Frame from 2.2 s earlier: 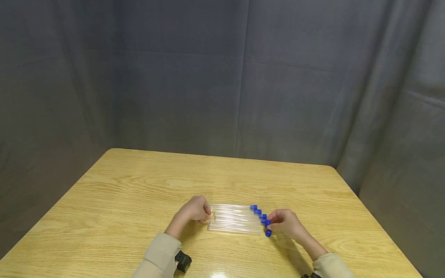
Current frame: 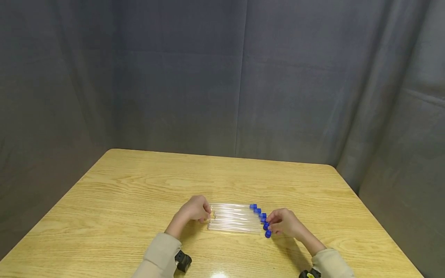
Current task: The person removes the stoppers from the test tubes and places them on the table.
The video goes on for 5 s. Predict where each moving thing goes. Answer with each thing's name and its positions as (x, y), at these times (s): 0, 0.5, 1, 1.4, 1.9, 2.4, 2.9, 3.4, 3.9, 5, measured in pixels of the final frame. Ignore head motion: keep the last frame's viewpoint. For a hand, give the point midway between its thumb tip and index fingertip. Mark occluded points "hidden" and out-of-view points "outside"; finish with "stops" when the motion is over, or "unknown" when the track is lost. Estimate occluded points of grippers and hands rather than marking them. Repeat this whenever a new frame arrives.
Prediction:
clear test tube: (238, 220) (238, 220) (238, 220) (238, 220) (238, 220) (237, 221) (237, 220) (237, 218) (236, 216) (239, 200)
blue stopper: (264, 220) (264, 220) (264, 220) (264, 220) (264, 220) (264, 222) (264, 223) (263, 221) (262, 220) (265, 199)
left hand: (212, 211) (219, 207) (220, 210) (220, 212) (220, 213) (219, 216) (219, 216) (218, 214) (219, 208) (220, 196)
right hand: (266, 221) (266, 218) (265, 218) (265, 218) (267, 219) (266, 219) (267, 219) (266, 218) (266, 217) (267, 197)

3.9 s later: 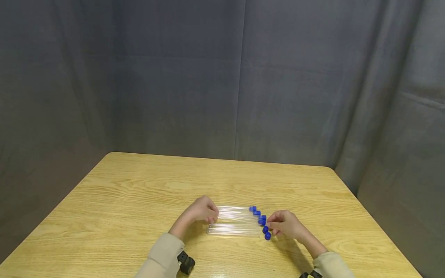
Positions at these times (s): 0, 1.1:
clear test tube: (236, 219) (238, 202)
blue stopper: (261, 222) (264, 201)
left hand: (219, 211) (219, 199)
right hand: (265, 219) (266, 199)

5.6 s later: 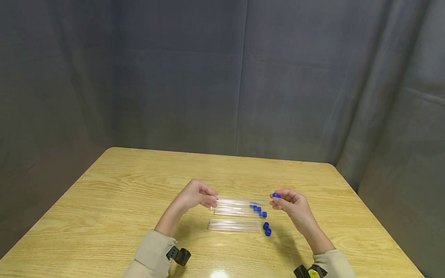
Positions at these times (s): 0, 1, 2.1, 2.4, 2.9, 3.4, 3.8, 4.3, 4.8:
clear test tube: (239, 202) (238, 209) (236, 212) (236, 213) (236, 215) (235, 217) stops
left hand: (218, 195) (217, 200) (216, 204) (217, 205) (217, 209) (215, 211) stops

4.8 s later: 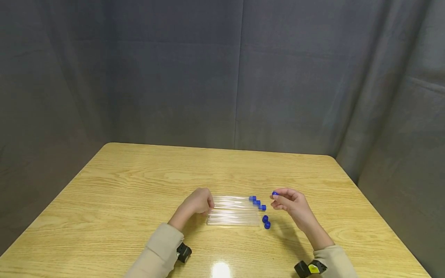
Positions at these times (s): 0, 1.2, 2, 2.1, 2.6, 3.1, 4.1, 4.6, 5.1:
blue stopper: (275, 194) (269, 199) (265, 208) (265, 207) (265, 208) (264, 210) (264, 213) stops
left hand: (212, 206) (214, 198) (214, 198) (214, 198) (214, 199) (214, 199) (214, 199) (217, 195) (218, 194)
right hand: (271, 192) (266, 195) (262, 204) (262, 204) (262, 206) (263, 207) (261, 209) (262, 203) (263, 199)

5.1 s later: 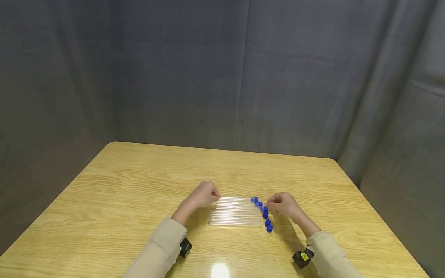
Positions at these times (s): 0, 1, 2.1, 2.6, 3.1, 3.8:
clear test tube: (240, 208) (240, 208) (241, 209) (241, 209) (241, 206) (244, 200)
left hand: (220, 195) (220, 201) (219, 205) (217, 204) (224, 201) (226, 193)

